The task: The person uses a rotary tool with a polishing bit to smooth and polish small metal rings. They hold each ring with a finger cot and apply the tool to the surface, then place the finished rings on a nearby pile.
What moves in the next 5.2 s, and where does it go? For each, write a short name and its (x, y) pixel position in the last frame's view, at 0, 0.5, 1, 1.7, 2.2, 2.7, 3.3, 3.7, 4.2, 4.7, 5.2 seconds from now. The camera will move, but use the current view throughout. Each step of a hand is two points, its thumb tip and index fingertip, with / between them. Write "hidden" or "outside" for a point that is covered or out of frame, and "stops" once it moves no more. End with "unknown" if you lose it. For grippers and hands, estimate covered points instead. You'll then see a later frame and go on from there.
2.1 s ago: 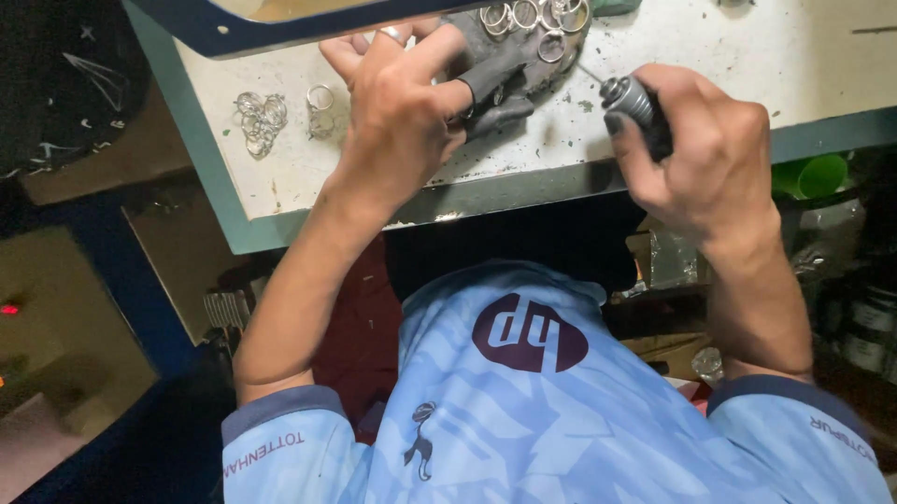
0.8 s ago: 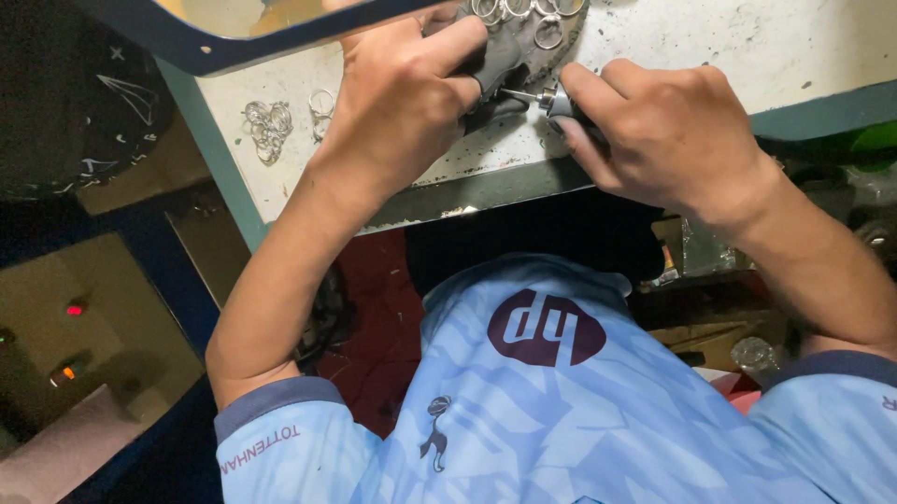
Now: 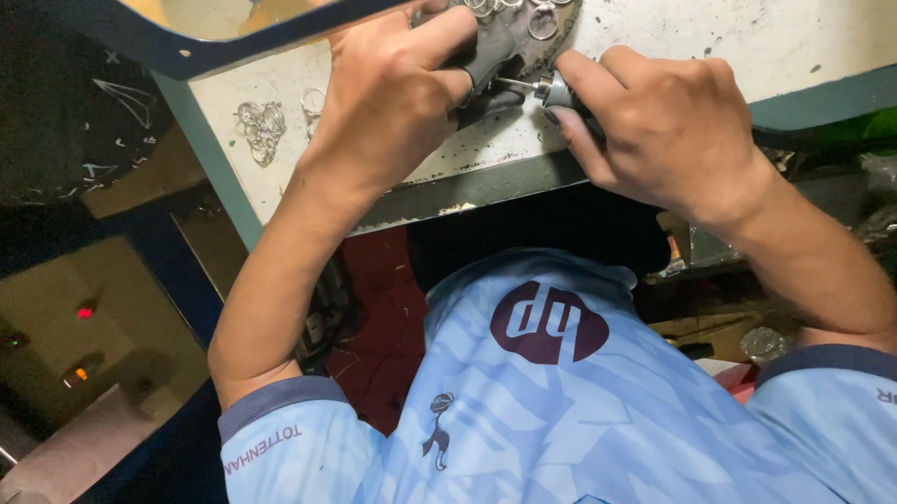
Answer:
rotary tool handpiece: (569, 97) (568, 96) (567, 99) (563, 100) (603, 93) (565, 97) stops
left hand: (439, 67)/(443, 74) (438, 63)/(441, 80) (428, 74)/(437, 79) (436, 64)/(415, 98) (418, 68)/(420, 96) (443, 61)/(433, 80) (437, 76)/(434, 82) (431, 73)/(431, 84) (435, 70)/(442, 80) (442, 65)/(448, 83) (449, 60)/(436, 89)
right hand: (559, 107)/(574, 65) (561, 108)/(573, 64) (559, 110)/(571, 67) (559, 113)/(572, 67) (595, 111)/(606, 59) (560, 111)/(575, 67) (564, 116)/(578, 68) (567, 114)/(579, 69) (569, 115)/(576, 63) (568, 113)/(580, 64) (566, 115)/(583, 70)

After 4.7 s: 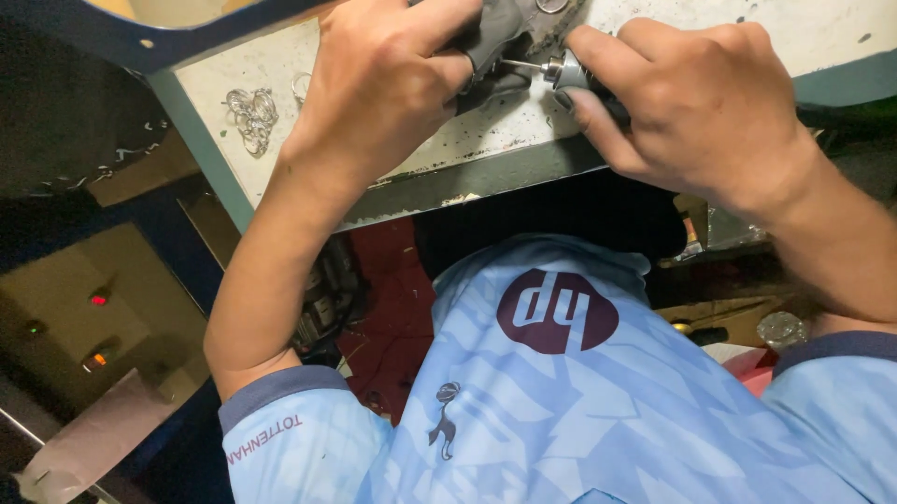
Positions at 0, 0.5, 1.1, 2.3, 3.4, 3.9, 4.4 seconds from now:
left hand: (438, 44)/(445, 66) (446, 39)/(431, 73) (440, 40)/(426, 81) (433, 49)/(430, 73) (462, 41)/(431, 86) (469, 44)/(442, 81) (460, 43)/(433, 84)

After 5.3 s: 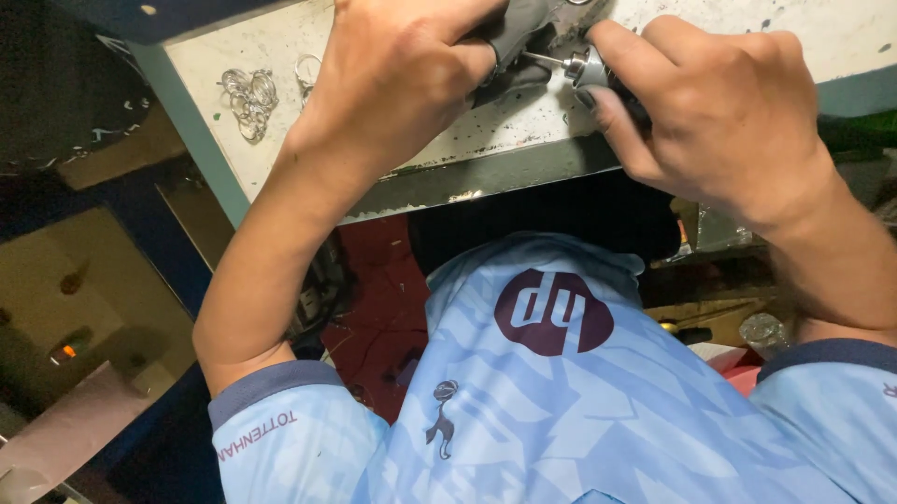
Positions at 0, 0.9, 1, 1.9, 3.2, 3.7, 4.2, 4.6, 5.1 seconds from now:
rotary tool handpiece: (598, 71) (596, 69) (596, 69) (676, 67) (704, 60) (671, 32) (636, 1) (583, 29) (581, 36)
left hand: (475, 26)/(447, 71) (446, 42)/(435, 76) (456, 33)/(447, 69) (317, 126)/(319, 123) (398, 99)/(331, 131) (439, 154)/(436, 166) (423, 170)/(440, 182) (424, 141)/(445, 172) (393, 133)/(438, 149)
right hand: (600, 90)/(614, 39) (596, 87)/(611, 32) (593, 86)/(605, 29) (654, 68)/(664, 32) (680, 71)/outside unknown

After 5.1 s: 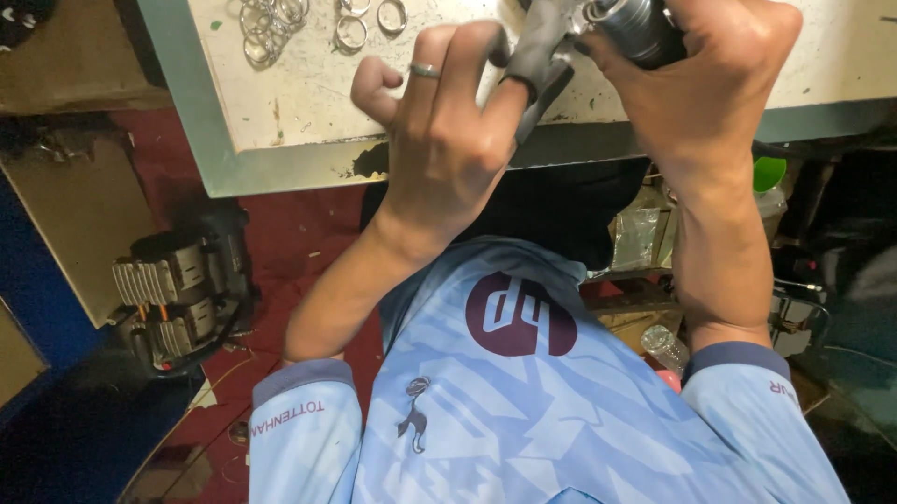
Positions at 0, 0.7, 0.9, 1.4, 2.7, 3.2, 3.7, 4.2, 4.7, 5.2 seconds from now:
rotary tool handpiece: (638, 25) (648, 34) (647, 34) (629, 34) hidden hidden (696, 76) (614, 64) (601, 66) (602, 66)
silver ring: hidden (573, 27) (567, 27) (552, 34) stops
left hand: (461, 79)/(512, 99) (497, 71)/(513, 70) (537, 66)/(538, 43) (530, 65)/(528, 61) (502, 67)/(496, 65) (510, 63)/(492, 75) (470, 38)/(486, 50) (479, 23)/(486, 31) (487, 20)/(492, 24) (484, 25)/(490, 20)
right hand: (570, 13)/(636, 10) (608, 5)/(667, 51) (600, 0)/(652, 35) (589, 19)/(645, 30) unknown

